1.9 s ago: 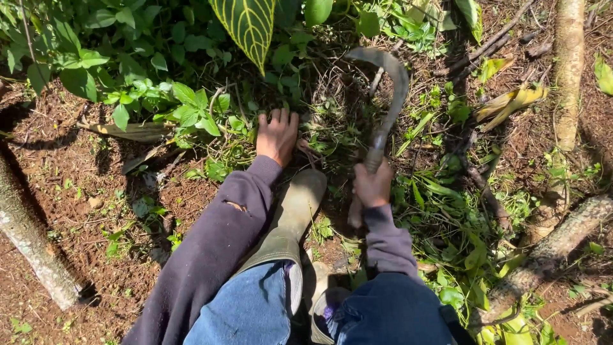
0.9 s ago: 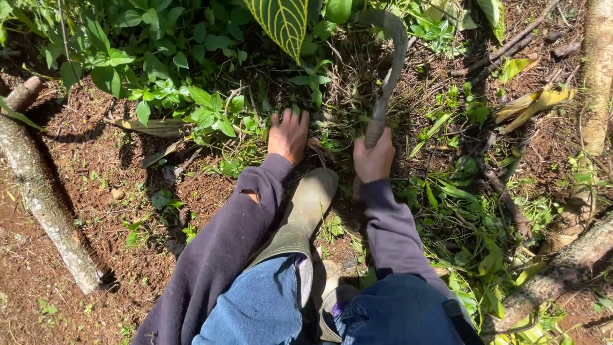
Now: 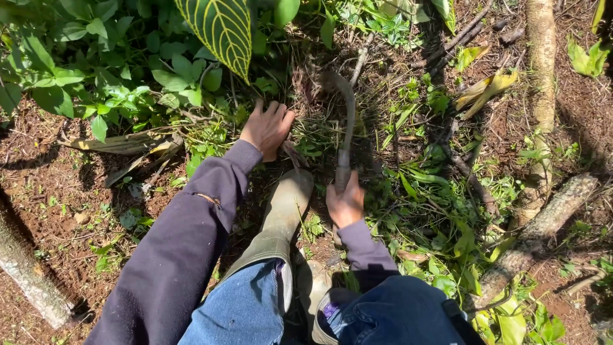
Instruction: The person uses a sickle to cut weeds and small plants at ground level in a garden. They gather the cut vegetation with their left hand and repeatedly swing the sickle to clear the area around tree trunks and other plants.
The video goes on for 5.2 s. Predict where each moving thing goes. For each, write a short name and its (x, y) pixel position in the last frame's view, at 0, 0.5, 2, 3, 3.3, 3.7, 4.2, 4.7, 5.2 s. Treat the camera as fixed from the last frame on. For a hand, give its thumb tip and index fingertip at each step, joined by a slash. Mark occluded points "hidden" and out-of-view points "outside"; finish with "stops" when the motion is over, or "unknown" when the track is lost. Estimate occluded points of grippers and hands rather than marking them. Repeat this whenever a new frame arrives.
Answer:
curved sickle with wooden handle: (346, 144) (312, 165) (406, 153) (308, 170) (365, 149) (343, 150) (305, 136) (333, 98) (321, 98)
bunch of cut weeds and dry stems: (235, 125) (232, 125) (268, 126) (219, 126) (212, 127) (212, 125) (164, 152) (212, 120) (211, 123)
left hand: (285, 127)/(286, 122) (289, 109)/(290, 94) (308, 137)/(321, 127) (265, 127)/(275, 96) (260, 153)/(258, 114) (266, 162)/(268, 119) (229, 168)/(204, 126) (271, 130)/(269, 104) (265, 136)/(267, 110)
right hand: (332, 188)/(339, 177) (310, 201)/(318, 191) (380, 177)/(386, 171) (313, 211)/(313, 202) (340, 189)/(343, 184) (334, 189)/(335, 185) (302, 176)/(305, 169) (319, 138)/(325, 128) (318, 140)/(320, 132)

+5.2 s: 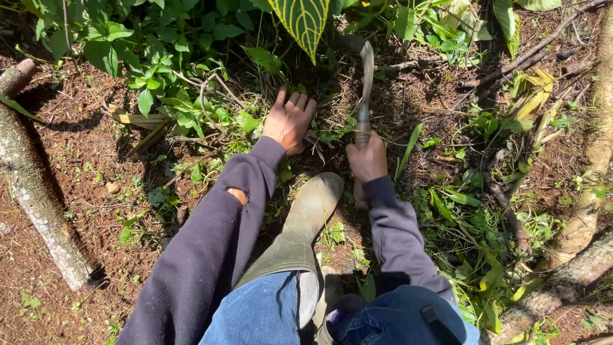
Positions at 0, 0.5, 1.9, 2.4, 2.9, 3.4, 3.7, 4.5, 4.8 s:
curved sickle with wooden handle: (364, 105) (377, 119) (376, 93) (384, 68) (403, 90) (377, 147) (376, 147) (327, 124) (286, 98)
bunch of cut weeds and dry stems: (251, 115) (253, 121) (252, 122) (254, 124) (255, 124) (257, 116) (258, 114) (159, 140) (169, 147)
left hand: (301, 136)/(308, 110) (305, 129)/(309, 115) (308, 114)/(311, 110) (310, 113)/(312, 110) (310, 113)/(311, 110) (305, 147)/(319, 91) (307, 149)/(317, 91) (200, 150)/(204, 145) (221, 163)/(208, 120)
right hand: (354, 148)/(357, 140) (368, 164)/(375, 151) (362, 128)/(366, 122) (370, 114)/(373, 109) (384, 138)/(391, 129) (368, 188)/(373, 183) (367, 190)/(372, 186) (329, 177)/(335, 172) (282, 137)/(287, 131)

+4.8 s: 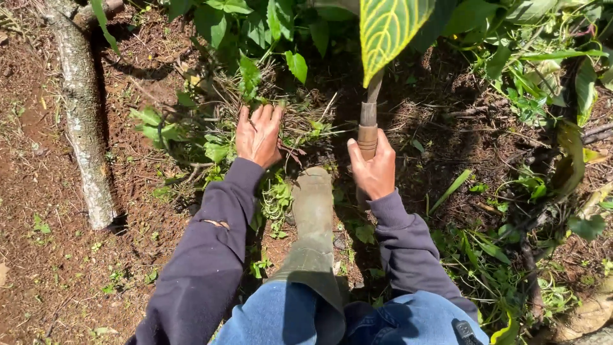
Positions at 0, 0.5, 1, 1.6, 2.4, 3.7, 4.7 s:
curved sickle with wooden handle: (370, 107) (326, 126) (334, 135) (365, 131) (373, 103) (345, 146) (327, 105)
bunch of cut weeds and dry stems: (235, 120) (213, 122) (195, 121) (221, 111) (189, 117) (196, 126) (194, 121)
left hand: (276, 149)/(280, 104) (275, 150)/(262, 109) (263, 155)/(268, 106) (279, 109)/(283, 94) (257, 146)/(267, 101) (262, 128)/(285, 102) (252, 141)/(257, 96)
right hand: (353, 142)/(359, 139) (329, 169)/(334, 162) (333, 185)/(343, 170) (350, 166)/(355, 162) (343, 144)/(346, 145) (345, 189)/(348, 181) (337, 148)/(345, 133)

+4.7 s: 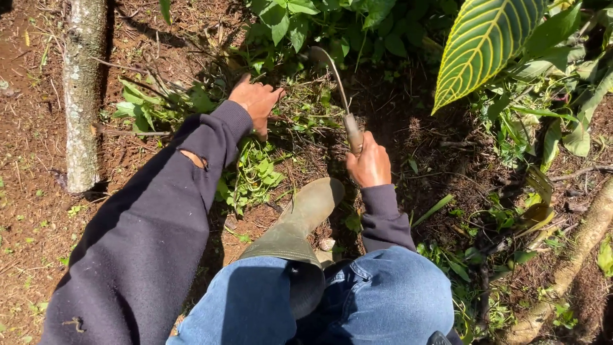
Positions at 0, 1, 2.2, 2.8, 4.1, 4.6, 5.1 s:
curved sickle with wooden handle: (349, 115) (397, 143) (499, 192) (453, 149) hidden (463, 49) (485, 47)
bunch of cut weeds and dry stems: (235, 103) (268, 90) (326, 51) stops
leafy plant bunch with large yellow-veined leaves: (487, 43) (487, 43) (487, 43) (487, 43) outside outside outside
left hand: (267, 133)/(281, 90) (286, 140)/(325, 95) (386, 171)/(385, 174) (471, 113)/(491, 108) (407, 26)/(437, 4) (377, 18)/(376, 20) (388, 37)/(385, 40)
right hand: (350, 157)/(360, 145) (381, 188)/(384, 181) (466, 213)/(473, 215) (431, 163)/(431, 169) (421, 91)/(435, 92) (453, 69)/(445, 86) (470, 66)/(454, 78)

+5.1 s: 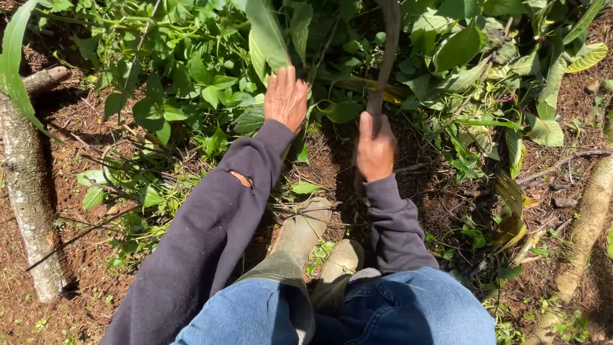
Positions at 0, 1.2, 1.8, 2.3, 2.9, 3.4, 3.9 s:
curved sickle with wooden handle: (378, 91) (390, 156) (396, 149) (356, 136) (315, 174) (329, 152) (332, 166)
leafy plant bunch with large yellow-veined leaves: (276, 58) (290, 83) (238, 102) (222, 120) (194, 157) (172, 166) (166, 162)
left hand: (295, 91)/(294, 93) (327, 113)/(325, 100) (275, 117)/(286, 107) (258, 142)/(260, 140) (242, 164)/(244, 163) (214, 172)/(217, 170) (297, 130)/(301, 98)
right hand: (366, 116)/(362, 124) (380, 179)/(372, 193) (385, 173)/(377, 186) (349, 160)/(343, 177) (319, 189)/(326, 213) (324, 175)/(330, 190) (334, 188)/(338, 198)

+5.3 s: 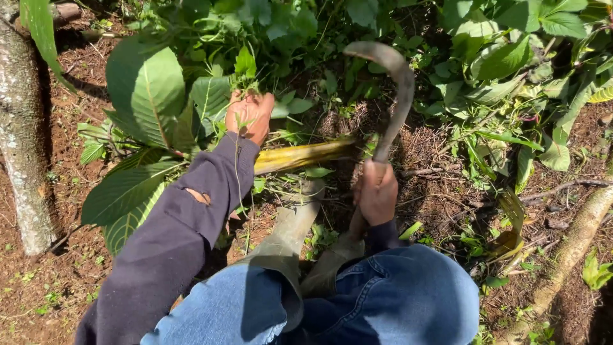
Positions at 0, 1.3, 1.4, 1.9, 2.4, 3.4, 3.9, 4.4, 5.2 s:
curved sickle with wooden handle: (386, 142) (316, 158) (336, 132) (298, 128) (284, 128) (319, 150) (333, 126) (309, 154) (328, 160)
leafy plant bunch with large yellow-veined leaves: (187, 139) (178, 163) (173, 164) (178, 174) (177, 163) (184, 162) (175, 169) (182, 182) (191, 163)
left hand: (260, 109)/(263, 108) (249, 147)/(253, 137) (246, 145)/(253, 131) (245, 154)/(246, 135) (243, 147)/(259, 119) (244, 138)/(236, 127) (258, 233)/(250, 142) (246, 196)/(248, 159) (263, 161)/(262, 134)
right hand: (368, 160)/(364, 173) (313, 185)/(323, 189) (328, 162)/(330, 168) (300, 157)/(308, 160) (287, 155)/(299, 155) (312, 178)/(316, 182) (324, 163)/(330, 156) (320, 187)/(325, 177) (336, 193)/(342, 185)

